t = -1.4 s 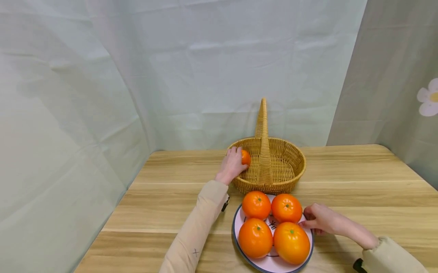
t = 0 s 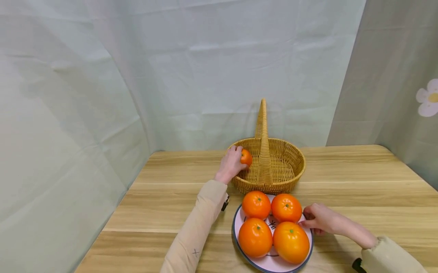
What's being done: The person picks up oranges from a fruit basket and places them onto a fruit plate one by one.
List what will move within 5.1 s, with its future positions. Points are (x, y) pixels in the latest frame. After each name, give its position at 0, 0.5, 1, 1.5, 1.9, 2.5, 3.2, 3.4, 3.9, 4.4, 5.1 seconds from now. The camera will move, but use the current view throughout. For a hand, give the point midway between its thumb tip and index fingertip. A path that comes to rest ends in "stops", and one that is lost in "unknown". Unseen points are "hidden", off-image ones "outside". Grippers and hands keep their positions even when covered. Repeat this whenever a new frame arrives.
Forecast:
orange: (244, 159) (245, 156) (244, 153) (244, 152) (242, 153) (242, 155) (240, 158) (239, 159) (239, 162) (238, 169) (255, 189)
left hand: (238, 158) (238, 155) (237, 152) (237, 152) (236, 152) (236, 155) (234, 157) (233, 157) (234, 161) (234, 169) (249, 189)

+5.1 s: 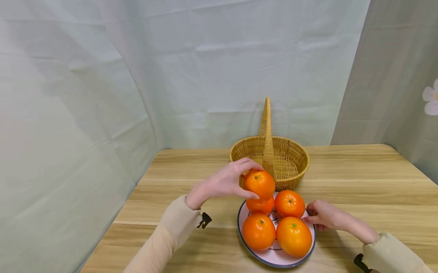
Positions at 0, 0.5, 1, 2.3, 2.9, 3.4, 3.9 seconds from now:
orange: (259, 185) (265, 192) (271, 199) (275, 205) stops
left hand: (253, 185) (259, 191) (265, 197) (270, 203) (272, 204) (272, 203) (271, 199)

